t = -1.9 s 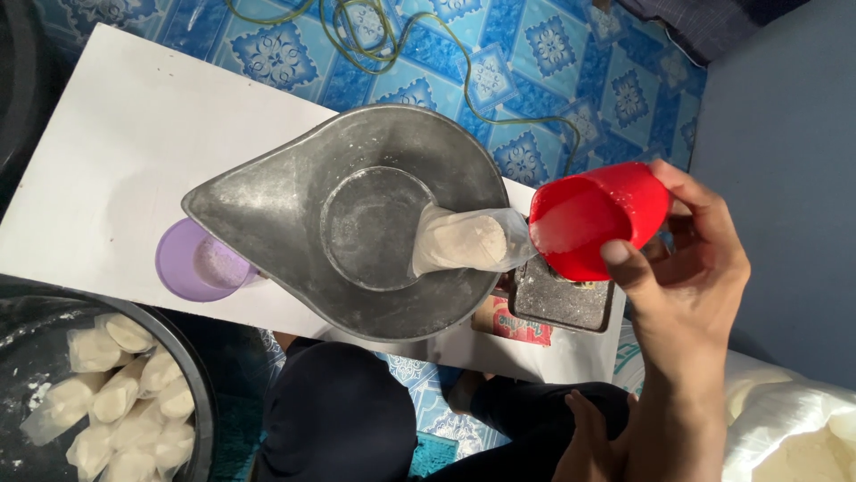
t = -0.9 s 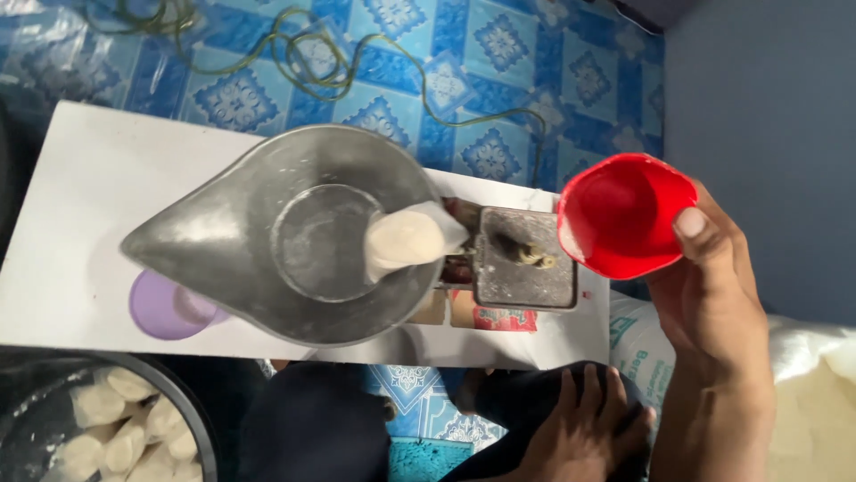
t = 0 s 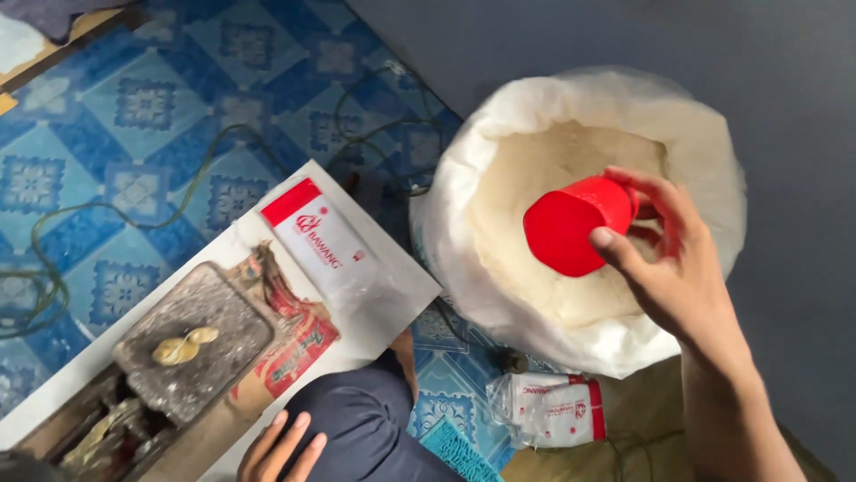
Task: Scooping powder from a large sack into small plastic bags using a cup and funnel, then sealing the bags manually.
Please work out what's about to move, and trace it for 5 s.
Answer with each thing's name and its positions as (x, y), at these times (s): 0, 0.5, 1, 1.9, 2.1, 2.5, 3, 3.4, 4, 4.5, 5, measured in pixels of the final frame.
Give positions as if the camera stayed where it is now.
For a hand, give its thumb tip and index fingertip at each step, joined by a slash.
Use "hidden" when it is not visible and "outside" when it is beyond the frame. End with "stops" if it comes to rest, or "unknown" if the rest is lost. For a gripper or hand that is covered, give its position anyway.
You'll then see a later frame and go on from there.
red plastic scoop cup: (579, 225) (605, 189) (592, 184) (553, 211) stops
right hand: (597, 233)/(606, 176) (590, 229)/(623, 168) (580, 224)/(604, 160) (437, 279)/(446, 231) (303, 331)/(304, 282) (124, 417)/(112, 363) outside outside outside outside outside

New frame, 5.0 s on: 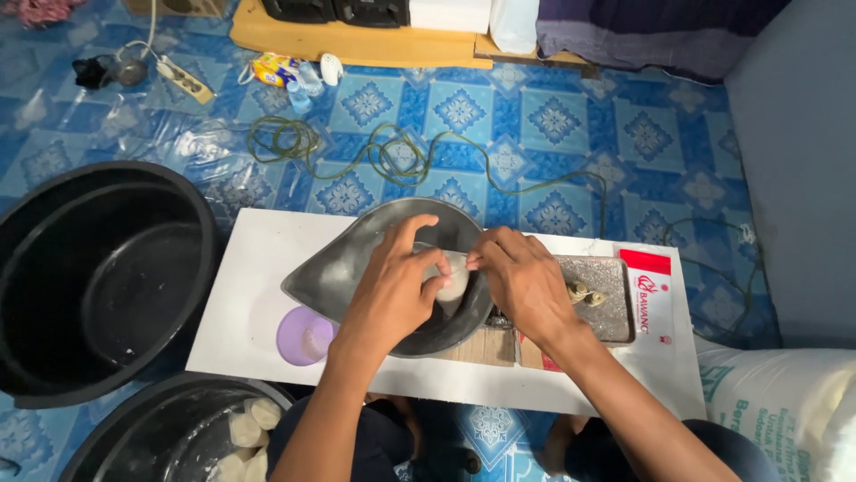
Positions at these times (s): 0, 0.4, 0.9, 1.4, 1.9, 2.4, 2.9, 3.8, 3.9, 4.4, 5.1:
small clear bag of powder: (453, 278) (475, 267) (603, 298) (590, 267) (606, 232) (621, 223) (665, 218) (678, 184) (682, 180) (663, 193) (690, 214)
left hand: (443, 282)/(440, 278) (468, 237)/(461, 247) (652, 227)/(649, 257) (630, 211)/(619, 235) (562, 182)/(574, 204) (581, 172)/(587, 186) (677, 216)/(699, 75) (716, 128)/(726, 120) (705, 119)/(720, 114) (715, 120)/(717, 113) (720, 150)/(725, 136)
right hand: (478, 255)/(477, 265) (514, 223)/(511, 234) (757, 287)/(672, 237) (686, 225)/(679, 231) (719, 191)/(690, 210) (749, 185)/(708, 194) (776, 157)/(745, 177) (781, 152)/(796, 135) (776, 168)/(799, 96) (745, 146)/(700, 144) (769, 159)/(769, 158)

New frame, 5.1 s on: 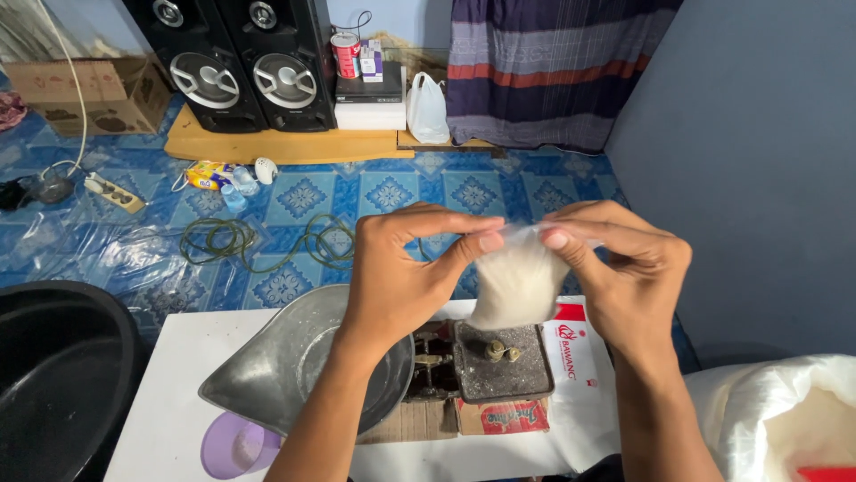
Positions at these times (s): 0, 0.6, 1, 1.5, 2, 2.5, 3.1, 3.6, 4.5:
small clear bag of powder: (516, 278) (557, 265) (559, 259) (530, 275) (497, 295) (489, 307) (520, 290) (497, 275) (500, 300)
left hand: (499, 237)/(501, 226) (519, 324)/(513, 299) (493, 318)/(485, 311) (522, 339)/(505, 303) (521, 347)/(498, 279) (516, 357)/(493, 271) (518, 284)/(517, 239) (512, 243)/(507, 227) (524, 274)/(516, 257)
right hand: (543, 236)/(543, 235) (593, 209)/(590, 223) (621, 212)/(606, 230) (567, 227)/(561, 243) (517, 261)/(516, 261) (502, 279)/(504, 273) (530, 252)/(532, 247) (521, 246)/(523, 229) (519, 260)/(521, 243)

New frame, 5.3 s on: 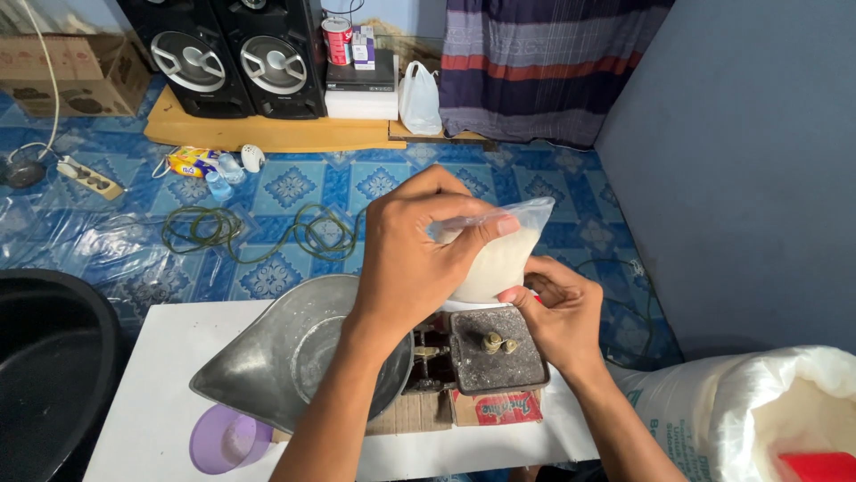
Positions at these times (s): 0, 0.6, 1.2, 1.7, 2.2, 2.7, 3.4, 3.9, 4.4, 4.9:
small clear bag of powder: (498, 257) (506, 270) (552, 293) (542, 290) (535, 291) (526, 298) (491, 357) outside outside outside
left hand: (514, 217)/(504, 215) (528, 243)/(519, 230) (535, 280)/(543, 265) (545, 302)/(548, 222) (534, 264)/(546, 276) (527, 267)/(533, 269) (519, 335)/(510, 330) outside outside outside
right hand: (499, 290)/(506, 266) (518, 318)/(504, 246) (580, 248)/(577, 256) (570, 250)/(571, 258) (562, 280)/(563, 228) (550, 270)/(553, 269) (513, 313)/(517, 315) unknown

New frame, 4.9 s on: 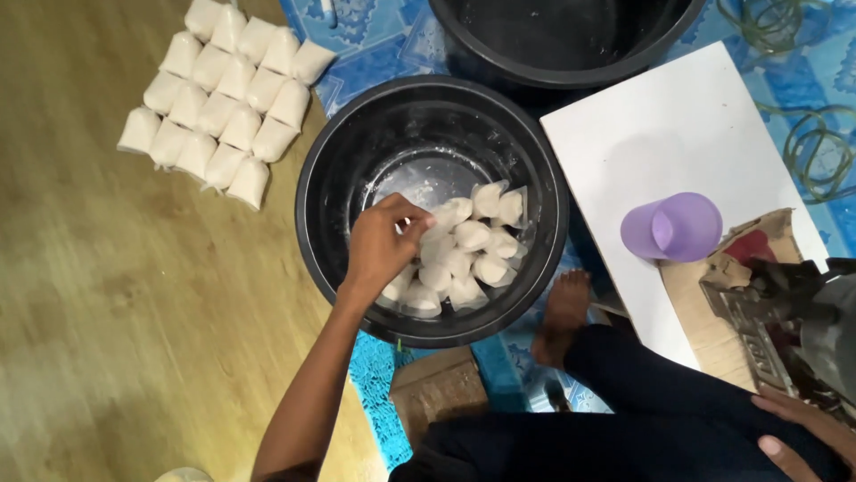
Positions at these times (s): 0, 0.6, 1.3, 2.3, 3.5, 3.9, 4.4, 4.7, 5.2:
small clear bag of powder: (432, 226) (407, 250) (406, 254) hidden hidden hidden hidden hidden hidden
left hand: (435, 221)/(432, 224) (406, 247)/(405, 245) (412, 264)/(395, 245) (709, 293)/(722, 274) outside/(710, 474) (684, 479)/(707, 465) (679, 472)/(702, 459) stops
right hand: (756, 431)/(749, 395) (768, 432)/(763, 396) (771, 436)/(766, 399) (848, 475)/(847, 457) outside outside outside outside outside

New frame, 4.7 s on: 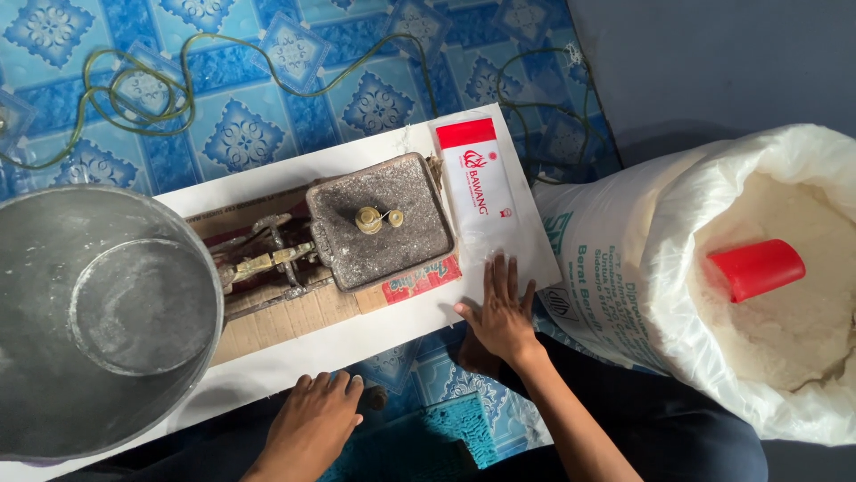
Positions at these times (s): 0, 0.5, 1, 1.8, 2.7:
right hand: (455, 305)/(491, 259) (465, 288)/(491, 245) (462, 287)/(488, 247) stops

